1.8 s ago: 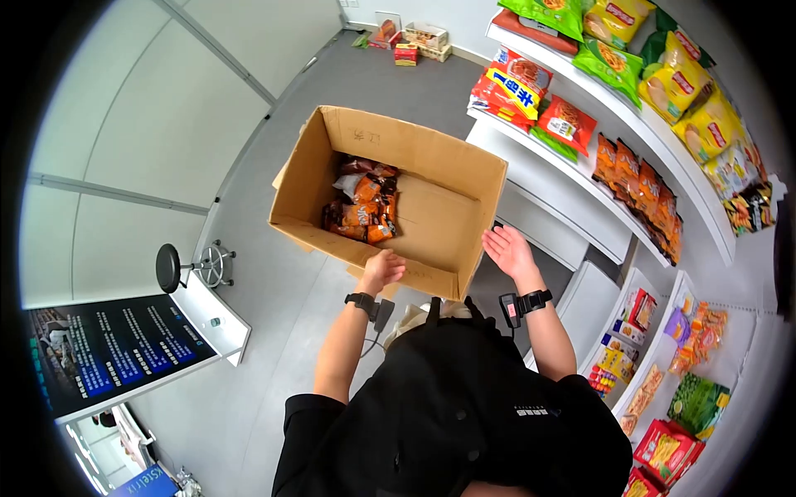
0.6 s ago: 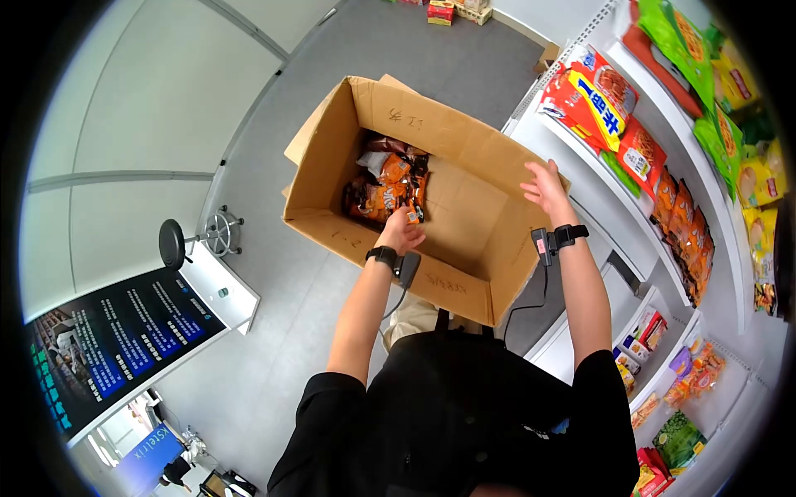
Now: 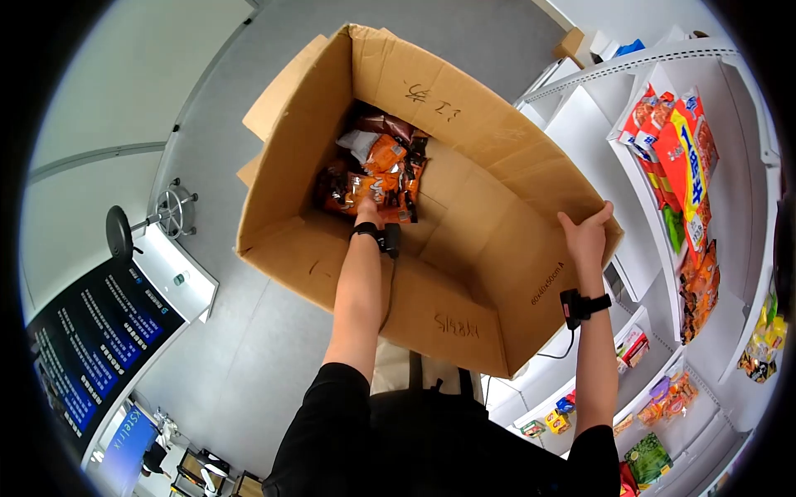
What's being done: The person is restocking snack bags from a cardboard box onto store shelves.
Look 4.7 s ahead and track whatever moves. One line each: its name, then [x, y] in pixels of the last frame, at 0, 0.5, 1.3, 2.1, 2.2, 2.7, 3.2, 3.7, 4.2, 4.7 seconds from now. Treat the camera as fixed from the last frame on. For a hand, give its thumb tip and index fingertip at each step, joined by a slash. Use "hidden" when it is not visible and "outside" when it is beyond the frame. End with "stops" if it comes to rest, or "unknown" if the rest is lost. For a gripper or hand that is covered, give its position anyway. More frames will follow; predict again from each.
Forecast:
orange snack bag: [371, 189] [376, 189] [440, 250] [588, 377] [596, 391] [586, 447] [598, 420] [634, 389] [675, 367] [697, 332]
left hand: [371, 187]/[376, 195] [364, 187]/[367, 188] [410, 255]/[416, 251] [559, 409]/[561, 391] [569, 417]/[571, 402] [581, 461]/[587, 447] [615, 417]/[611, 413] [657, 382]/[649, 381] [679, 367]/[671, 361] [669, 370]/[662, 358]
right hand: [566, 215]/[610, 203] [570, 213]/[609, 203] [569, 230]/[611, 215] [585, 415]/[579, 390] [590, 429]/[586, 406] [602, 467]/[598, 455] [596, 448]/[594, 444] [632, 418]/[627, 418] [665, 402]/[666, 398] [693, 353]/[691, 355]

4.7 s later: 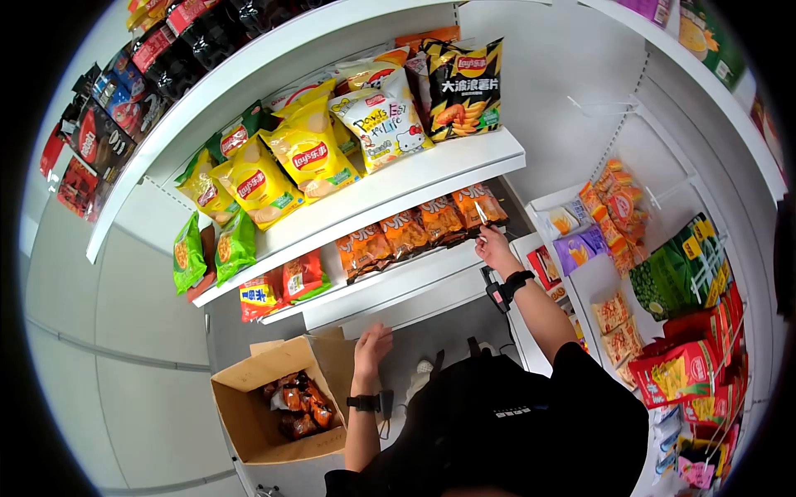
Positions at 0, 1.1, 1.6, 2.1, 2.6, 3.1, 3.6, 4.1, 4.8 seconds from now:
left hand: [375, 330]/[382, 326] [386, 341]/[391, 336] [351, 401]/[355, 395] [333, 465]/[336, 459] [318, 485]/[322, 479] [282, 478]/[287, 474] [257, 427]/[261, 425] [301, 401]/[306, 402] [316, 402]/[310, 407]
right hand: [481, 225]/[485, 227] [488, 255]/[480, 261] [426, 286]/[421, 295] [357, 354]/[356, 362] [315, 382]/[318, 383] [264, 353]/[275, 338] [275, 347]/[281, 342] stops

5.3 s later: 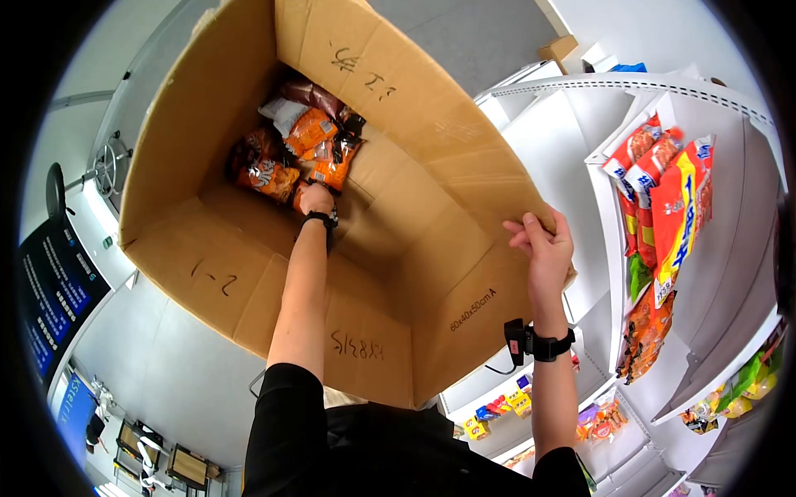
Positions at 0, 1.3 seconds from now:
orange snack bag: [306, 196] [476, 400]
left hand: [324, 192]/[318, 192] [415, 439]/[433, 440]
right hand: [530, 217]/[533, 205] [534, 409]/[483, 384]

